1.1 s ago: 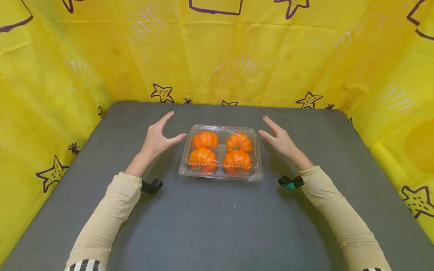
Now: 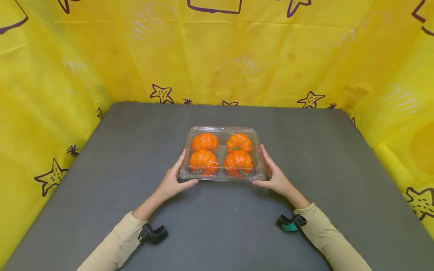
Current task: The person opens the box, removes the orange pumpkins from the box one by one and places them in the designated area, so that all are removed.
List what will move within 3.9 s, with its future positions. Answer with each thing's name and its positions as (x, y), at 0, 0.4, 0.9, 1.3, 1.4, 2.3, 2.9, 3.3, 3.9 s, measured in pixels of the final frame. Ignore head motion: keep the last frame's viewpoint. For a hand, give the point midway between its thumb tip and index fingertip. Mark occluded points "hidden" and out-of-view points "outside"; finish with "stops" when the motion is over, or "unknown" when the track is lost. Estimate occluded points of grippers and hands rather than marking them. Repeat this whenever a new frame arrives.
clear plastic clamshell box: (222, 154) (222, 155) (221, 155) (221, 155) (221, 155) (221, 155) (222, 154) (222, 152) (222, 143)
right hand: (255, 166) (255, 167) (255, 167) (256, 167) (255, 167) (255, 167) (257, 165) (259, 153) (258, 127)

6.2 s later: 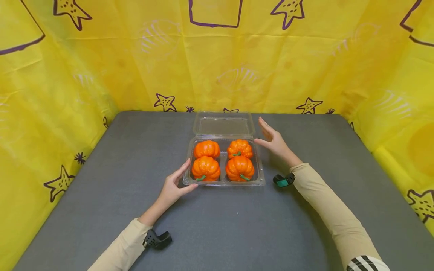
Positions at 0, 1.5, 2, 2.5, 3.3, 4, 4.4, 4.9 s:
right hand: (255, 130) (249, 159) (244, 168) (241, 170) (242, 171) (244, 171) (246, 167) (247, 164)

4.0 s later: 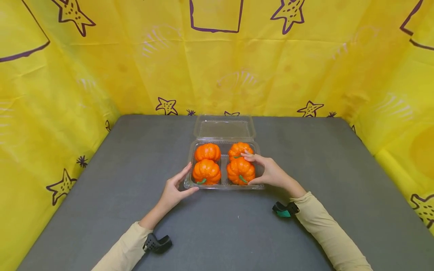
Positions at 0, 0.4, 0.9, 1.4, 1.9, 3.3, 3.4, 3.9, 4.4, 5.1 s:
small orange pumpkin: (241, 171) (241, 170) (242, 169) (244, 165) (251, 159) (275, 146) (276, 147) (277, 150) (274, 154) (275, 154)
right hand: (244, 174) (246, 170) (247, 167) (251, 164) (258, 158) (281, 147) (281, 148) (282, 150) stops

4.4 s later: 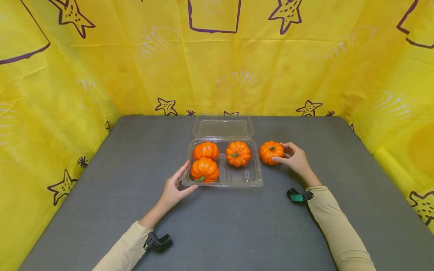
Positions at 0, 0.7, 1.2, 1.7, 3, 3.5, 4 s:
right hand: (276, 153) (278, 151) (279, 151) (282, 145) (250, 138) (240, 148) (238, 153)

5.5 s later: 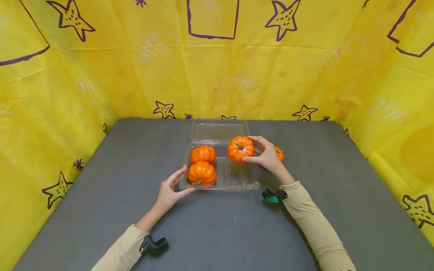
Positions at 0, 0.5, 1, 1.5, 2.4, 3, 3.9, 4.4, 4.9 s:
small orange pumpkin: (241, 149) (246, 147) (255, 143) (267, 140) (291, 144) (301, 148) (298, 153) (297, 156) (297, 157)
right hand: (244, 148) (249, 145) (260, 140) (273, 137) (300, 143) (307, 146) (303, 151) (303, 154) (302, 154)

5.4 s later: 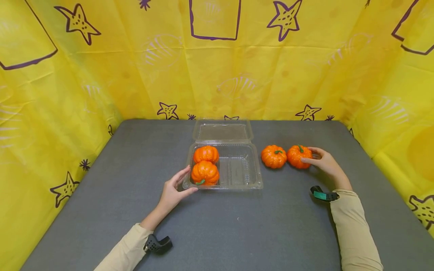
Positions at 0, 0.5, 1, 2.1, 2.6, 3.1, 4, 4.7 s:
right hand: (305, 154) (308, 149) (306, 134) (263, 145) (240, 145) (212, 150) (205, 173) (205, 175)

